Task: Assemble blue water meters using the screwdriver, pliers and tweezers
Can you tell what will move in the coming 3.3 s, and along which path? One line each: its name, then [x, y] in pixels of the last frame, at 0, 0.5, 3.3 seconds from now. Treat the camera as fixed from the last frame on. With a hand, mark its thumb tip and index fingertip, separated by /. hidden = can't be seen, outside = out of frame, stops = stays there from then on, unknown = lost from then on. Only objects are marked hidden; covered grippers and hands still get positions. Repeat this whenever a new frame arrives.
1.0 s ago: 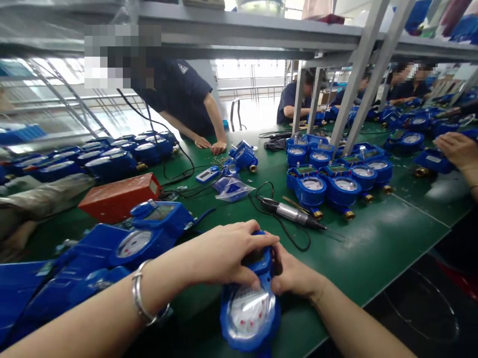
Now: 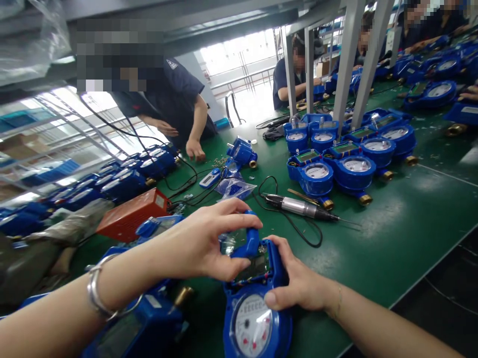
blue meter cover with clear window: [240, 238] [155, 248] hidden
left hand: [250, 270]/[269, 240] [118, 223]/[170, 193] [218, 284]/[231, 255]
right hand: [267, 309]/[265, 241] [274, 310]/[266, 241] [305, 246]/[298, 229]

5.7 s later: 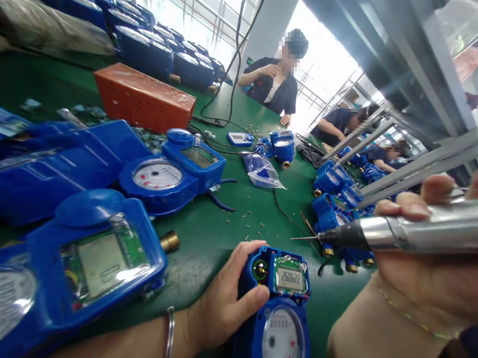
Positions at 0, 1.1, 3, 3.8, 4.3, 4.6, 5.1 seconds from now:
silver and black electric screwdriver: [418, 231] [380, 220] [470, 348] [463, 312] [464, 314] hidden hidden
right hand: outside [426, 208]/[389, 175] unknown

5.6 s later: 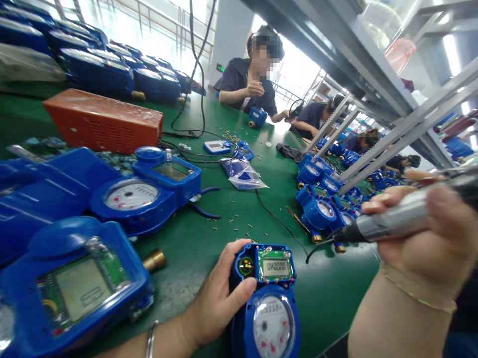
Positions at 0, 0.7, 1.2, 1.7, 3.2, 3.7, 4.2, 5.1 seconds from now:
blue water meter with LCD and white dial: [267, 294] [261, 289] [267, 290] [268, 292] hidden [279, 216] [256, 210] [288, 194]
silver and black electric screwdriver: [411, 214] [270, 216] [247, 207] stops
right hand: [431, 197]/[407, 182] [274, 216]/[271, 209] [303, 271]/[297, 270] [279, 288]/[276, 238] unknown

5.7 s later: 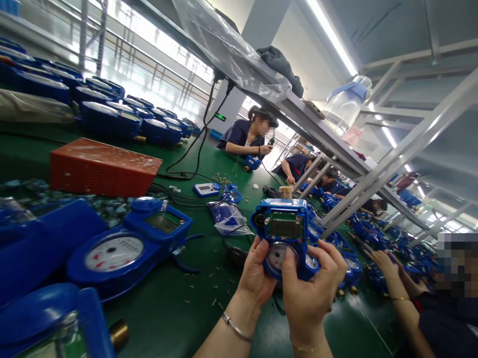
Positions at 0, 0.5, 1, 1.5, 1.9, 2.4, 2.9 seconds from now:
blue water meter with LCD and white dial: [284, 241] [275, 240] [262, 235] [243, 243] [261, 246] [286, 260] [293, 278]
left hand: [268, 239]/[271, 228] [261, 239]/[264, 230] [245, 235]/[259, 231] [221, 251]/[259, 240] [238, 247]/[251, 238] [264, 245]/[266, 233] [264, 252]/[301, 259]
right hand: [292, 251]/[310, 244] [285, 247]/[288, 246] [274, 249]/[293, 236] [231, 271]/[265, 234] [268, 265]/[284, 239] [306, 277]/[290, 264] [313, 305]/[304, 283]

